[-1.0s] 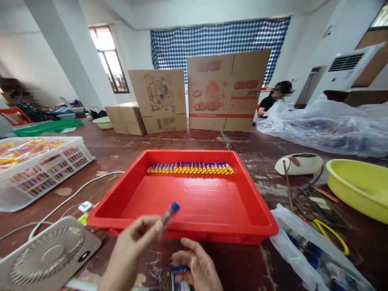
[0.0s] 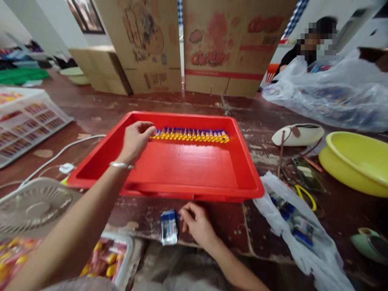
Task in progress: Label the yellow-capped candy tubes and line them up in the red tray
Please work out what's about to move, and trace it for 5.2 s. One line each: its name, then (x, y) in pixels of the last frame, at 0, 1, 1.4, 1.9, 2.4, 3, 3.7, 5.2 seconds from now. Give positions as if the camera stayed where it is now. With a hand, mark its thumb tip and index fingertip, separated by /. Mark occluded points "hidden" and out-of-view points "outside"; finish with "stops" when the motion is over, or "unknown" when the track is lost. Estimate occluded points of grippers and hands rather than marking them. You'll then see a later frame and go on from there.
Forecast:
yellow-capped candy tube: hidden hidden hidden hidden hidden (144, 272) (145, 265) (141, 201)
blue and clear label sleeve: hidden (170, 227) (177, 226) (180, 229) (174, 236) (164, 240) (152, 251) (147, 195)
right hand: (179, 211)/(180, 221) (171, 224)/(173, 230) (178, 224)/(182, 231) (178, 226)/(182, 232) (172, 233)/(177, 236) (166, 236)/(170, 232) (146, 267)/(144, 254) (167, 234)/(162, 213)

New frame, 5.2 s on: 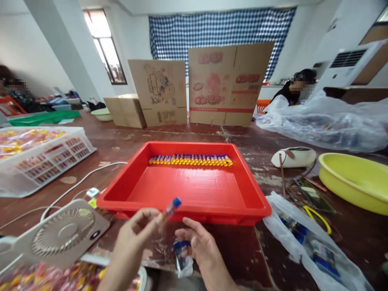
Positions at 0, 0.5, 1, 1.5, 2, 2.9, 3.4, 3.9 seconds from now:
blue and clear label sleeve: hidden hidden hidden (184, 248) (186, 247) (196, 243) (198, 245) (193, 253)

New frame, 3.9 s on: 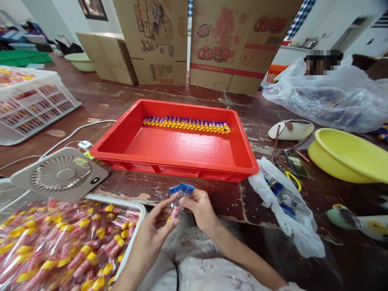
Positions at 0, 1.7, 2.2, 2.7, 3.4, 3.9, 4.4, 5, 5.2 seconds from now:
yellow-capped candy tube: (175, 211) (162, 156) hidden hidden hidden hidden hidden hidden hidden
blue and clear label sleeve: (184, 195) (166, 153) hidden hidden hidden hidden hidden hidden hidden
blue and clear label sleeve: hidden hidden hidden hidden (178, 194) (187, 191) (190, 190) (186, 190) (185, 190)
left hand: (177, 216)/(174, 205) (158, 156)/(155, 159) unknown
right hand: (179, 199)/(177, 196) (185, 187)/(176, 180) unknown

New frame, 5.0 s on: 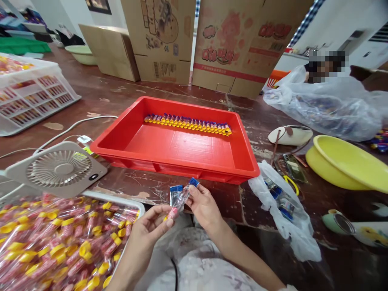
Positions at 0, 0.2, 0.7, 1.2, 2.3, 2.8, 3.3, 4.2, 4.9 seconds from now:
yellow-capped candy tube: (174, 211) (174, 209) (171, 204) (172, 201) (149, 167) (156, 115) hidden hidden hidden
blue and clear label sleeve: (189, 190) (188, 190) (176, 195) (175, 196) (152, 164) (158, 114) hidden hidden hidden
left hand: (173, 218)/(172, 209) (174, 215)/(171, 206) (171, 212)/(166, 200) (171, 206)/(169, 198) (146, 173)/(141, 174) (156, 110)/(153, 111) unknown
right hand: (189, 187)/(189, 189) (190, 187)/(188, 189) (173, 203)/(168, 201) (173, 201)/(170, 198) (173, 199)/(169, 197) unknown

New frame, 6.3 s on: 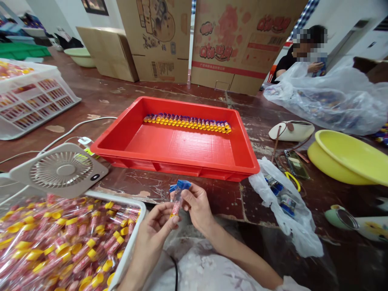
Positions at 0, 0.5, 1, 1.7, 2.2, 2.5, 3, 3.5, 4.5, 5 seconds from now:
yellow-capped candy tube: (175, 208) (173, 199) (171, 196) (174, 187) (150, 112) (153, 113) hidden hidden hidden hidden
yellow-capped candy tube: hidden hidden hidden hidden hidden hidden hidden hidden (86, 206) (171, 209)
blue and clear label sleeve: (182, 192) (177, 191) (174, 192) (176, 183) (152, 111) (155, 112) hidden hidden hidden hidden
blue and clear label sleeve: hidden hidden hidden hidden hidden hidden (180, 195) (181, 189) (185, 187) (186, 187)
left hand: (180, 215)/(175, 206) (169, 208)/(168, 197) (168, 202)/(166, 198) (168, 194)/(168, 196) (150, 107)/(148, 109) (156, 110)/(152, 109) (162, 163)/(163, 166) (177, 213)/(183, 202) (98, 206)/(95, 204) (172, 216)/(172, 207)
right hand: (182, 190)/(180, 193) (179, 192)/(173, 194) (175, 194)/(171, 197) (178, 187)/(172, 190) unknown

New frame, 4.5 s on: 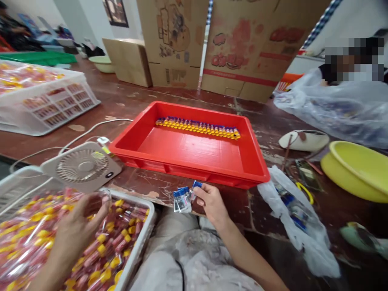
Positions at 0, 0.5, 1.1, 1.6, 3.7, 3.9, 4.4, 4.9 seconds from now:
yellow-capped candy tube: (104, 200) (181, 210) (184, 200) (181, 200) (166, 117) hidden hidden hidden
blue and clear label sleeve: (195, 190) (197, 190) (189, 193) (184, 196) (167, 116) hidden hidden hidden
blue and clear label sleeve: hidden hidden hidden hidden hidden hidden (185, 195) (196, 193)
left hand: (114, 201)/(111, 199) (182, 217)/(182, 208) (183, 216)/(182, 199) (177, 205)/(175, 200) (169, 104)/(166, 106) (170, 122)/(168, 125) (181, 211)/(185, 202) (169, 212)/(172, 205)
right hand: (194, 188)/(197, 194) (198, 187)/(196, 189) (188, 197)/(182, 193) (183, 200)/(179, 197) unknown

